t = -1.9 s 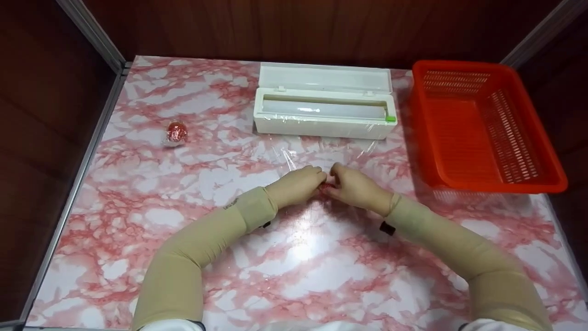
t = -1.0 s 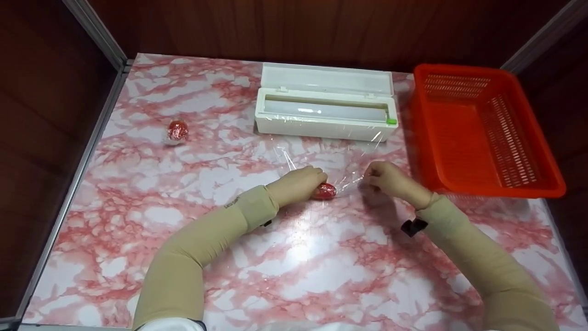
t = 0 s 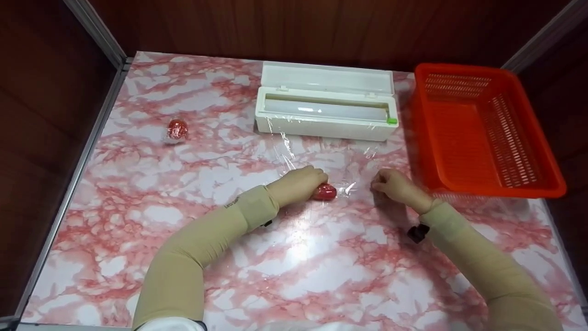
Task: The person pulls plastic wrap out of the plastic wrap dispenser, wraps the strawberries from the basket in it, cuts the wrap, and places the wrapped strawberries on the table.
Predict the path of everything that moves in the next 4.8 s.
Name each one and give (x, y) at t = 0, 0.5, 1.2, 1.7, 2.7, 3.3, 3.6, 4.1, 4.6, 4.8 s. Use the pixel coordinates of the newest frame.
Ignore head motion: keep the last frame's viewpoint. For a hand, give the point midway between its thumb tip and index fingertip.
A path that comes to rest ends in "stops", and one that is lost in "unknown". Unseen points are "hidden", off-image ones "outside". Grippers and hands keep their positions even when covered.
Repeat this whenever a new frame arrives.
red and yellow strawberry: (324, 192) (323, 191) (314, 185) (311, 182) (316, 173) (316, 170) (316, 167) (319, 168) (326, 162) (329, 161)
clear plastic wrap sheet: (328, 162) (328, 162) (329, 161) (327, 159) (321, 154) (319, 152) (318, 150) (322, 147) (325, 143) (328, 144)
left hand: (325, 186) (326, 188) (322, 180) (311, 179) (295, 172) (286, 167) (281, 164) (314, 158) (329, 161) (329, 159)
right hand: (377, 183) (383, 170) (318, 188) (321, 185) (324, 168) (324, 160) (324, 157) (326, 158) (329, 155) (331, 157)

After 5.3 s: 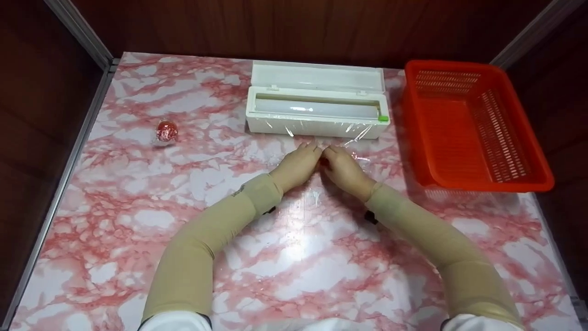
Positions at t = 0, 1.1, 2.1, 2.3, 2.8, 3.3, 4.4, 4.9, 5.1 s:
clear plastic wrap sheet: (321, 143) (328, 152) (347, 162) stops
left hand: (325, 152) (323, 157) (372, 130) (381, 126) (385, 126) (385, 123) (377, 122) (368, 120) (362, 117)
right hand: (324, 156) (376, 117) (379, 118) (380, 117) (381, 117) (382, 117) (378, 119) stops

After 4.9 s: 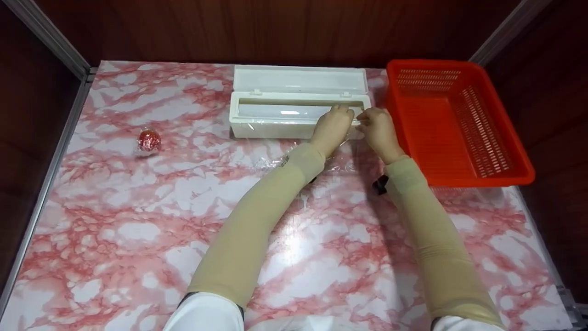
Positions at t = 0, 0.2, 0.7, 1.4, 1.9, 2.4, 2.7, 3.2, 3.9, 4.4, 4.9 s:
clear plastic wrap sheet: (331, 163) (331, 163) (331, 163) (331, 163) (331, 163) (331, 163) (331, 163) (331, 163) (331, 163) (308, 155) (310, 155)
left hand: (353, 121) (346, 118) (312, 114) (276, 117) (267, 118) (259, 118) (248, 117) (243, 118) (253, 113) (308, 155) (309, 156)

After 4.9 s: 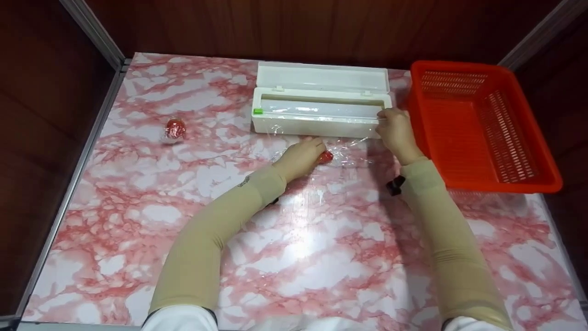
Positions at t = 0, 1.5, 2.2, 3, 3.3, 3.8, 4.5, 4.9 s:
red and yellow strawberry: (324, 157) (325, 164) (323, 170) (324, 157) (321, 153) (318, 155) (315, 151) (314, 146)
clear plastic wrap sheet: (329, 150) (325, 151) (320, 152) (323, 146) (322, 146) (319, 146) stops
left hand: (327, 152) (330, 161) (330, 166) (325, 152) (320, 151) (320, 146) (316, 142) (312, 139)
right hand: (383, 119) (334, 160) (331, 169) (327, 154) (328, 150) (321, 154) (322, 150) (320, 143)

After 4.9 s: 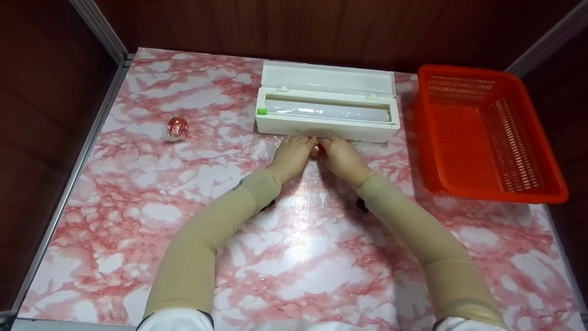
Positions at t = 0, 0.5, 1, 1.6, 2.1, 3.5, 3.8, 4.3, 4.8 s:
red and yellow strawberry: (318, 149) (318, 147) (317, 146) (315, 147) (318, 135) (303, 123) (308, 124) (317, 130) (317, 132)
clear plastic wrap sheet: (318, 147) (318, 146) (317, 146) (316, 147) (318, 135) (312, 121) (316, 122) (317, 130) (317, 132)
left hand: (316, 141) (313, 141) (312, 142) (309, 138) (308, 122) (310, 119) (312, 119) (317, 124) (318, 125)
right hand: (323, 146) (322, 141) (320, 142) (319, 143) (324, 134) (331, 130) stops

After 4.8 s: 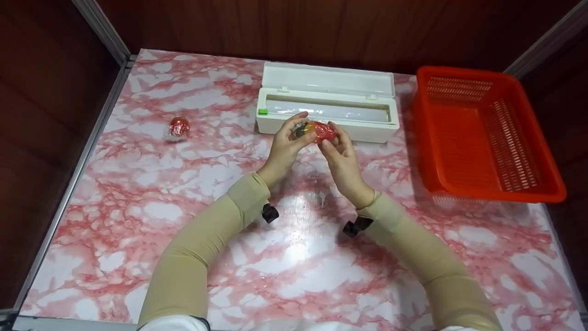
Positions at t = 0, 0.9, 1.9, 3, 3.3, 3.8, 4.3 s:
red and yellow strawberry: (317, 131) (308, 138) (290, 132) (221, 113) (221, 117) (223, 119) hidden
clear plastic wrap sheet: (317, 131) (308, 138) (290, 132) (221, 113) (221, 117) (223, 119) hidden
left hand: (318, 125) (311, 127) (295, 127) (228, 107) (228, 112) (229, 114) unknown
right hand: (330, 128) (320, 139) (301, 142) (317, 149) (318, 150) (323, 151) unknown

